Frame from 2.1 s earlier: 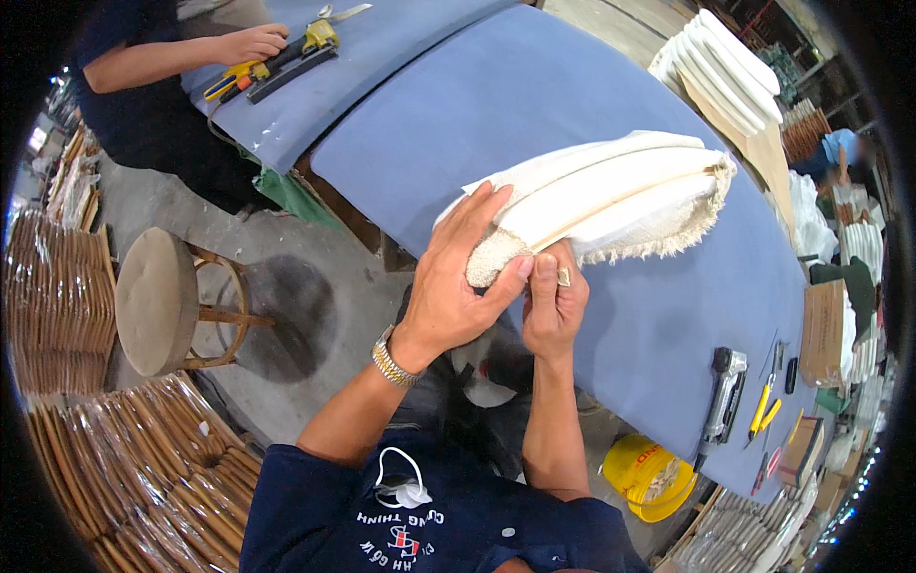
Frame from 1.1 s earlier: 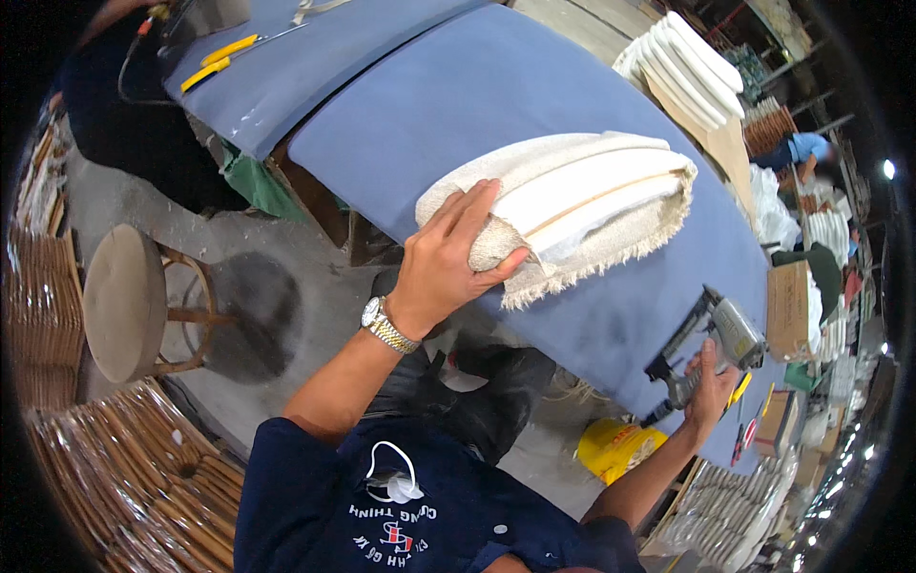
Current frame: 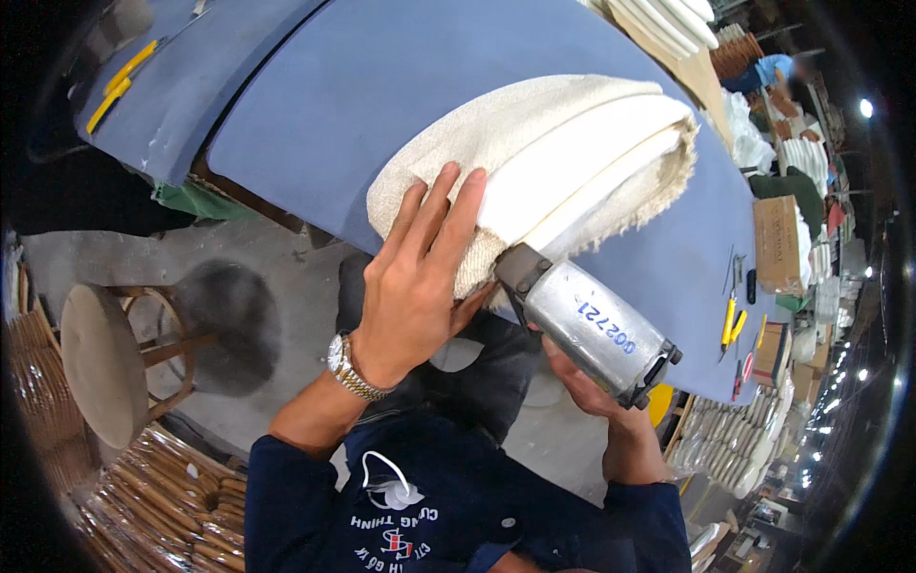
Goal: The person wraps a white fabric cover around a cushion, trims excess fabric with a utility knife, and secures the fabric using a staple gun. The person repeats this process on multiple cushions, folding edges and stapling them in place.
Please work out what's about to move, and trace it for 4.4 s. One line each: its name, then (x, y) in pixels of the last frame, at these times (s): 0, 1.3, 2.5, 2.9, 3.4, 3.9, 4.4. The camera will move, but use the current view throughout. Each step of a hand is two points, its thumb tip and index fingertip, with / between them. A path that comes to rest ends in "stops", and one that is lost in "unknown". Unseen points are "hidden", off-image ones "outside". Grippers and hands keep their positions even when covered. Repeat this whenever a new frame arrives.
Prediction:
cushion with cream fabric cover: (547, 175) (563, 157) (568, 158) (559, 163) (550, 176) (572, 180) (562, 187)
silver pneumatic staple gun: (587, 327) (555, 330) (558, 349) (555, 346) (548, 365) (573, 385) (557, 371)
left hand: (488, 275)/(483, 172) (442, 254)/(459, 156) (430, 246)/(467, 149) (457, 252)/(472, 173) (455, 257)/(475, 191) (462, 258)/(465, 186) (479, 272)/(475, 200)
right hand: (540, 361)/(548, 309) (504, 339)/(500, 309) (495, 362)/(506, 304) (502, 368)/(510, 317) (498, 368)/(512, 341) (522, 391)/(534, 343) (512, 399)/(524, 340)

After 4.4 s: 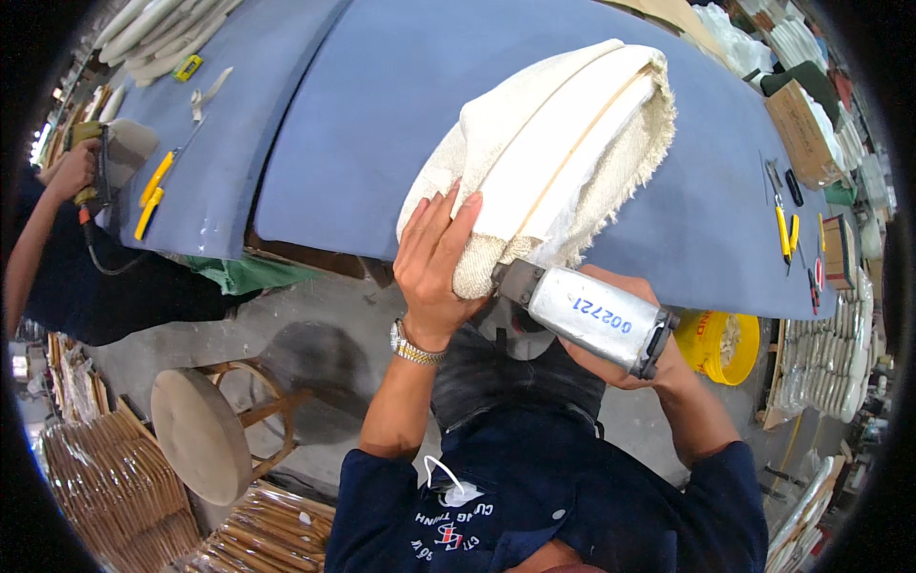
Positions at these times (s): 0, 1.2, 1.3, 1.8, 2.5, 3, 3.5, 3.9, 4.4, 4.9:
cushion with cream fabric cover: (547, 155) (543, 171) (543, 170) (544, 161) (548, 160) (552, 123) (493, 90) (589, 153) (563, 134) (626, 102)
silver pneumatic staple gun: (587, 315) (608, 338) (607, 333) (599, 325) (597, 321) (716, 216) (722, 215) stops
yellow utility knife: (783, 231) (783, 231) (783, 231) (783, 231) (783, 231) (783, 231) (783, 231) (783, 231) (783, 231) (767, 244)
left hand: (506, 254)/(476, 193) (521, 260)/(505, 216) (518, 256)/(500, 210) (509, 255)/(485, 204) (490, 246)/(477, 197) (464, 191)/(396, 139) (351, 134)/(318, 115) (355, 3)/(449, 22) outside/(544, 8) outside
right hand: (563, 357)/(560, 300) (578, 345)/(572, 311) (578, 343)/(569, 307) (577, 355)/(564, 301) (582, 336)/(585, 291) (710, 200)/(717, 173) (657, 32)/(620, 32) (757, 235)/(735, 235) (651, 252)/(620, 244) (763, 258)/(771, 246)

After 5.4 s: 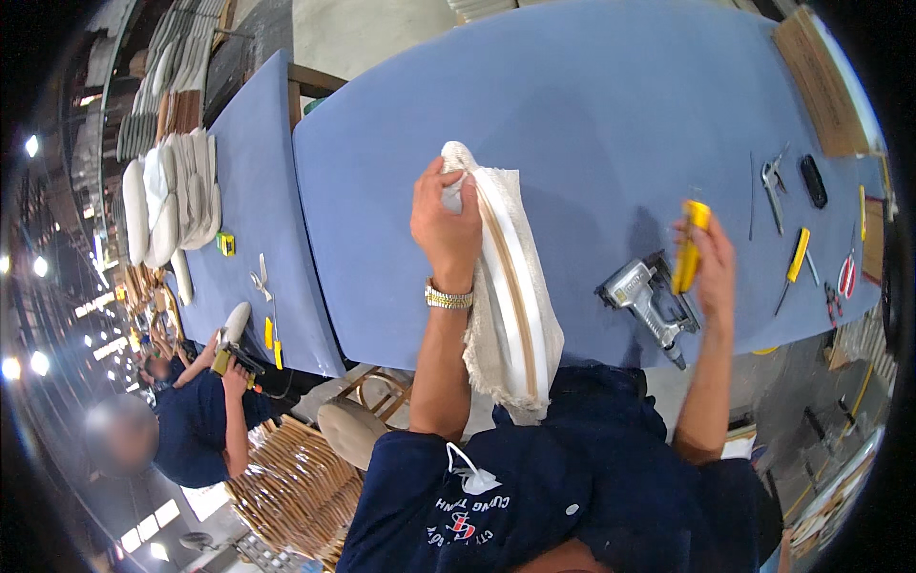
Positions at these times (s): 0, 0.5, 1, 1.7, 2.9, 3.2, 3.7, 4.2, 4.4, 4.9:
cushion with cream fabric cover: (508, 279) (508, 288) (512, 288) (518, 290) (495, 266) (495, 266) (495, 266) (540, 291) (524, 294) (547, 312)
silver pneumatic staple gun: (647, 301) (647, 301) (647, 301) (647, 301) (647, 301) (647, 301) (647, 301) (674, 274) (673, 276) (684, 290)
yellow utility knife: (690, 246) (520, 217) (513, 214) (519, 218) (704, 255) stops
left hand: (471, 180)/(454, 174) (463, 182)/(455, 188) (462, 182)/(457, 190) (464, 181)/(463, 187) (590, 269)/(586, 255) (612, 330)/(625, 277) (462, 306)/(463, 302) (477, 332)/(483, 326) (452, 322)/(446, 313) (427, 312)/(448, 223)
right hand: (690, 230)/(686, 211) (491, 192)/(508, 198) (488, 190)/(505, 198) (488, 197)/(507, 197) (621, 253)/(609, 235) (661, 333)/(659, 331) (711, 315)/(719, 297) (684, 251)/(694, 233) (678, 246)/(682, 231) (557, 285)/(526, 215)

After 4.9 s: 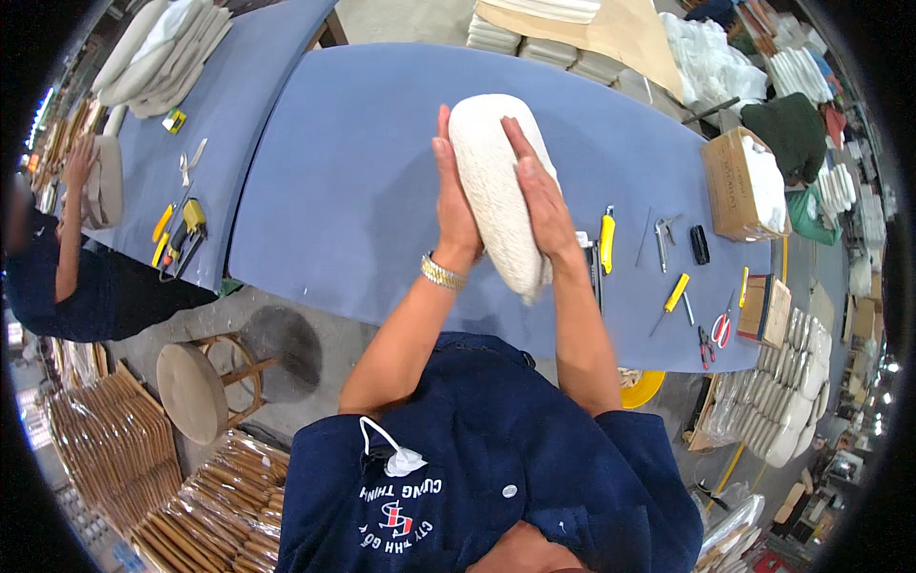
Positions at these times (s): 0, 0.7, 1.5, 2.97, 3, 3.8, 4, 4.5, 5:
cushion with cream fabric cover: (501, 189) (454, 199) (466, 211) (426, 223) (424, 226) (413, 243) (402, 243) (391, 218) (396, 209)
left hand: (427, 138)/(454, 110) (346, 204)/(358, 195) (350, 237)/(367, 239) (347, 298)/(348, 301) (347, 295)/(348, 301) (361, 288)/(372, 296) (344, 295)/(362, 305) (358, 301)/(350, 292) (332, 289)/(336, 297)
right hand: (520, 162)/(508, 126) (522, 231)/(501, 235) (467, 225)/(487, 216) (504, 175)/(511, 165) (503, 172)/(510, 157) (440, 188)/(437, 161) unknown

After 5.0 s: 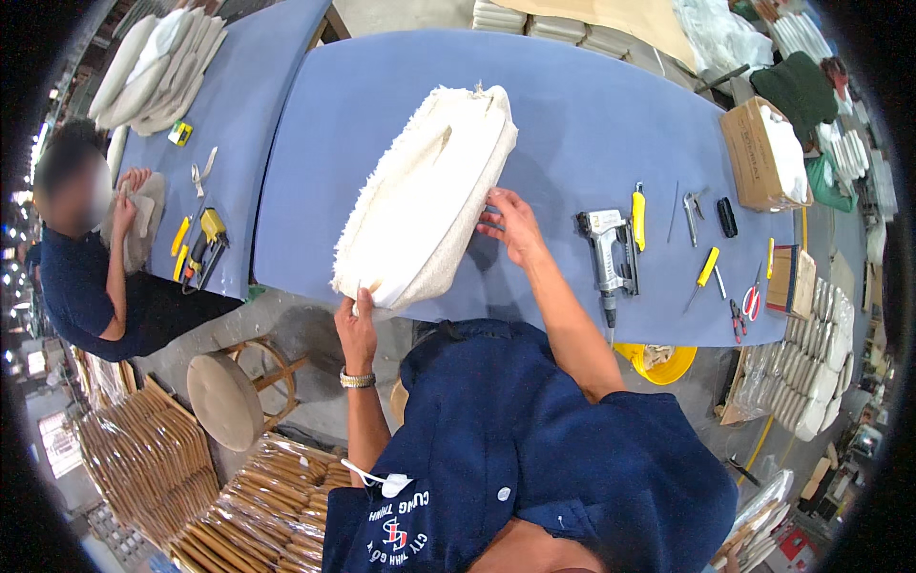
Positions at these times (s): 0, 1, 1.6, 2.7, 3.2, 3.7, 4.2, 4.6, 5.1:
cushion with cream fabric cover: (425, 201) (424, 181) (451, 214) (436, 203) (433, 200) (425, 201) (421, 194) (413, 177) (413, 173)
left hand: (365, 288)/(368, 295) (295, 264)/(336, 209) (393, 278)/(390, 272) (423, 297)/(387, 275) (423, 295)/(396, 276) (412, 292)/(388, 279) (407, 290)/(380, 263) (392, 287)/(372, 262) (392, 286)/(373, 264)
right hand: (491, 189)/(487, 188) (457, 185)/(437, 130) (483, 285)/(484, 291) (399, 253)/(429, 279) (391, 253)/(424, 277) (390, 254)/(422, 276) (396, 250)/(424, 269) (389, 251)/(414, 269) (394, 254)/(415, 270)

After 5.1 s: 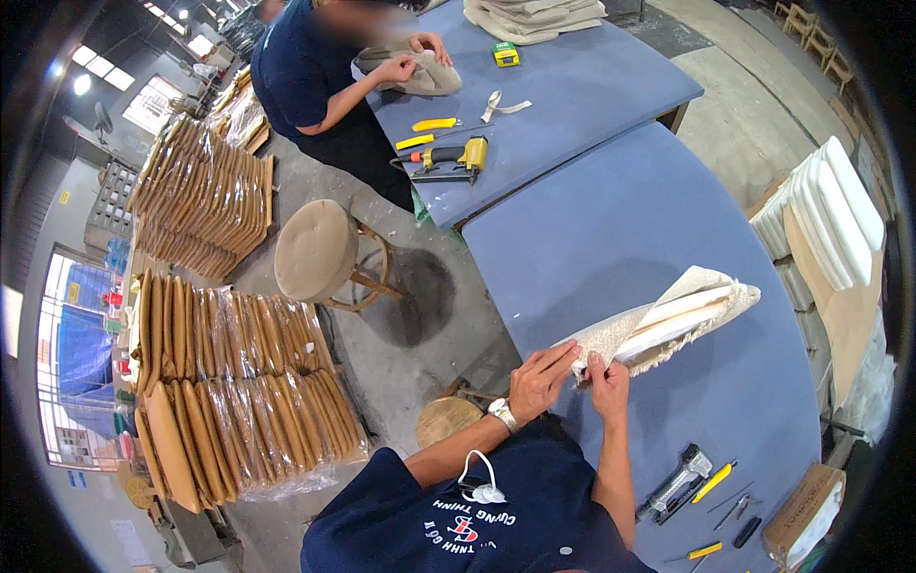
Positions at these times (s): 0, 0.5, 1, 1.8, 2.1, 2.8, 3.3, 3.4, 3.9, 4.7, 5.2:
cushion with cream fabric cover: (661, 324) (666, 320) (663, 315) (661, 311) (660, 313) (660, 314) (654, 327) (653, 326) (651, 323) (652, 321) (655, 341)
left hand: (566, 371)/(577, 347) (565, 367)/(576, 344) (565, 362)/(572, 338) (574, 351)/(571, 327) (574, 350)/(571, 327) (576, 351)/(572, 326) (578, 350)/(573, 325) (578, 349)/(572, 324) (576, 343)/(570, 319) (575, 343)/(569, 321) (579, 361)/(574, 332)
right hand: (592, 354)/(588, 376) (592, 349)/(588, 371) (589, 344)/(584, 364) (584, 344)/(580, 360) (585, 343)/(580, 359) (590, 343)/(582, 363) (661, 402)/(655, 403) (684, 434)/(681, 434) (683, 476)/(698, 476) (677, 476)/(700, 480) (666, 459)/(676, 455)

